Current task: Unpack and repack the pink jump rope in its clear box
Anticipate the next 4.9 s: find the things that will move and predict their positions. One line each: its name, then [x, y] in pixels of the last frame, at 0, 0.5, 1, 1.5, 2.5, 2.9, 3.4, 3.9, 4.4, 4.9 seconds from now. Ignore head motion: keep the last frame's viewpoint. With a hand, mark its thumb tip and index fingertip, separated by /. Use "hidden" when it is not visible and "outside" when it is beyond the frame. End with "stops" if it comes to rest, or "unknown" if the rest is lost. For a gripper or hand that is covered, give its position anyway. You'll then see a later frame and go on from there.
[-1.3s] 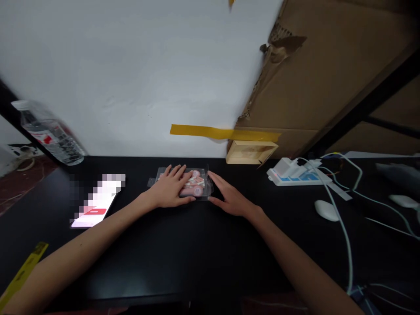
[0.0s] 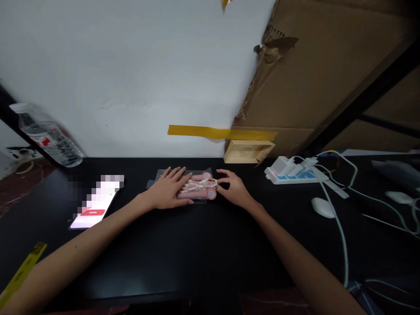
pink beaded jump rope: [196, 187] [204, 185] [203, 187] [215, 183] [225, 183] [206, 189] [199, 190] stops
clear plastic box: [183, 186] [183, 186] [183, 187] [181, 183] [178, 167] [191, 163] stops
left hand: [192, 203]/[193, 174] [190, 203]/[192, 175] [194, 205]/[193, 175] [187, 198]/[185, 171] [172, 174]/[172, 164] [173, 171]/[182, 167] [192, 197]/[196, 178] [195, 203]/[192, 178] [191, 202]/[190, 175] [191, 203]/[189, 177]
right hand: [216, 185]/[214, 185] [216, 195]/[210, 173] [212, 199]/[206, 181] [222, 193]/[215, 176] [233, 196]/[227, 181] [212, 201]/[204, 182] [202, 203]/[199, 180] [207, 207]/[208, 172] stops

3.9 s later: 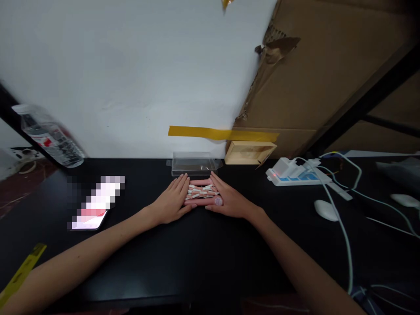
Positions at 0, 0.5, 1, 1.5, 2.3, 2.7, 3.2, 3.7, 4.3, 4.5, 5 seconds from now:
left hand: [195, 205]/[193, 179] [191, 203]/[190, 176] [191, 205]/[190, 178] [192, 206]/[191, 179] [193, 206]/[189, 180] [201, 206]/[200, 183] [200, 203]/[201, 180] [195, 195]/[200, 179] [208, 198]/[221, 198] [205, 193]/[216, 197] [202, 191]/[218, 200]
right hand: [207, 209]/[208, 173] [208, 210]/[209, 174] [208, 211]/[208, 176] [208, 211]/[208, 175] [208, 209]/[208, 176] [210, 207]/[207, 178] [211, 198]/[206, 176] [211, 206]/[212, 170] [216, 149]/[189, 154] [207, 152]/[185, 160] [202, 168]/[184, 166]

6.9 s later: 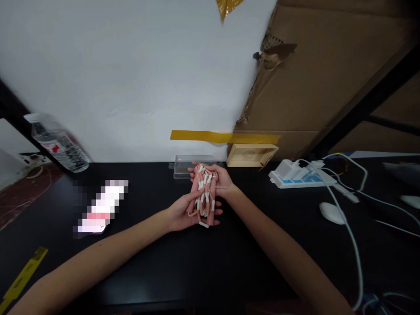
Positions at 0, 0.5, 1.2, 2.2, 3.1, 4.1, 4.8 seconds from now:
left hand: [205, 189]/[216, 198] [212, 202]/[222, 205] [208, 205]/[223, 210] [205, 204]/[222, 207] [207, 204]/[217, 204] [198, 213]/[199, 183] [194, 210]/[191, 182]
right hand: [205, 168]/[194, 163] [209, 159]/[186, 166] [210, 157]/[185, 167] [208, 157]/[186, 171] [211, 155]/[187, 167] [209, 197]/[206, 180] [206, 202]/[205, 181]

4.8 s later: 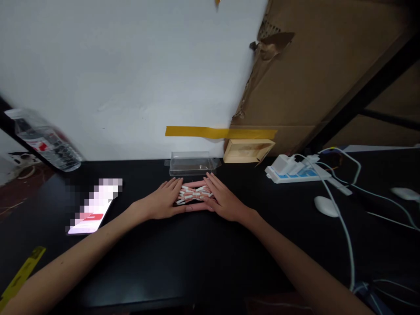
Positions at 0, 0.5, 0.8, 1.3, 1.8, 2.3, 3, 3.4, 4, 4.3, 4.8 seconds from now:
pink beaded jump rope: [194, 194] [197, 195] [198, 195] [205, 196] [213, 196] [214, 193] [217, 186] [210, 185] [207, 185] [205, 185] [196, 185]
clear plastic box: [192, 164] [192, 164] [192, 164] [187, 168] [182, 170] [173, 174] [184, 186] [186, 186] [182, 182] [182, 184] [184, 186]
left hand: [190, 208]/[187, 179] [193, 205]/[192, 182] [193, 200]/[194, 177] [179, 178]/[177, 169] [185, 179]/[184, 164] [179, 176]/[176, 161] [186, 200]/[188, 172] [194, 198]/[189, 171] [188, 193]/[185, 168] [187, 194]/[186, 169] [187, 196]/[188, 171]
right hand: [202, 199]/[201, 177] [200, 206]/[197, 182] [201, 213]/[195, 188] [212, 211]/[202, 189] [216, 212]/[210, 180] [217, 210]/[213, 177] [219, 198]/[218, 172] [218, 190]/[215, 172] [228, 203]/[222, 172] [225, 201]/[218, 173] [212, 201]/[211, 173]

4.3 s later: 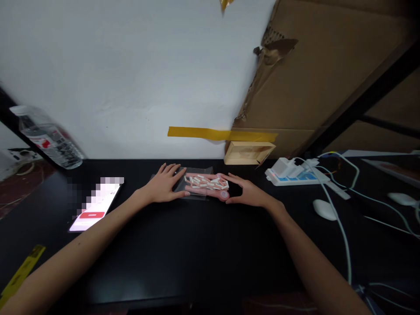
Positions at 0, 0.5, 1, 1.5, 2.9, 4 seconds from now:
pink beaded jump rope: [206, 186] [197, 186] [197, 188] [195, 189] [193, 186] [192, 184]
left hand: [188, 194]/[188, 169] [189, 196]/[190, 171] [190, 198]/[191, 172] [195, 202]/[194, 175] [195, 198]/[191, 174] [195, 197]/[190, 173]
right hand: [226, 202]/[220, 174] [213, 201]/[213, 174] [214, 202]/[212, 178] [208, 202]/[207, 179] [218, 194]/[211, 180] [212, 195]/[205, 184]

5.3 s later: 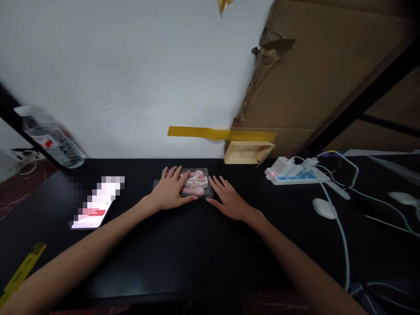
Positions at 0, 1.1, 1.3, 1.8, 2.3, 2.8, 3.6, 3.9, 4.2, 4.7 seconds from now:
pink beaded jump rope: [190, 183] [198, 190] stops
clear plastic box: [184, 183] [201, 190] stops
left hand: [196, 197]/[191, 172] [182, 186]/[184, 173] [182, 191]/[185, 175] unknown
right hand: [207, 200]/[207, 177] [216, 191]/[211, 176] [216, 192]/[211, 176] [218, 195]/[213, 177] [219, 194]/[213, 176] [218, 197]/[216, 176] [217, 197]/[214, 178] stops

